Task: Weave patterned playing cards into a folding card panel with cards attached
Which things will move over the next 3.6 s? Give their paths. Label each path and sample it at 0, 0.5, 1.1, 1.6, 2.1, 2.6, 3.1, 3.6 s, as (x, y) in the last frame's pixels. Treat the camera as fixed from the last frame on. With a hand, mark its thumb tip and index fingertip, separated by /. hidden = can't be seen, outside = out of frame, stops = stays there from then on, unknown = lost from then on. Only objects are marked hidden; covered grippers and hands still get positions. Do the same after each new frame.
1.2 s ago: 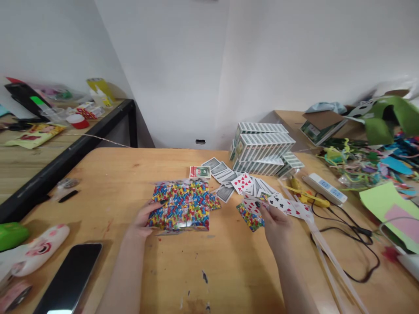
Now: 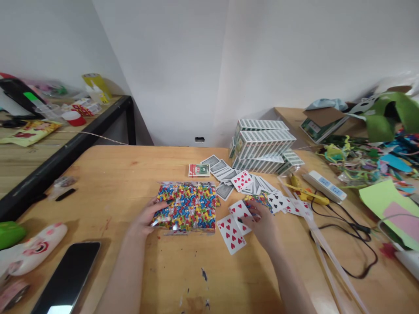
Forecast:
colorful woven card panel: (185, 207) (187, 211) (187, 211) (188, 213) (191, 216) (193, 219) stops
seven of hearts playing card: (242, 216) (236, 208) (231, 212) (232, 217) (234, 220) (234, 220) (237, 220) (238, 216)
left hand: (172, 206)/(173, 197) (174, 208)/(176, 198) (173, 207)/(174, 198) (175, 208)/(175, 199) (178, 208)/(179, 198) (181, 210)/(182, 198) stops
right hand: (243, 215)/(246, 204) (239, 211)/(238, 211) (234, 212)/(234, 214) (231, 216)/(232, 219) (235, 222)/(235, 222) (235, 221)/(230, 221) (235, 219)/(235, 220) (236, 215)/(237, 213)

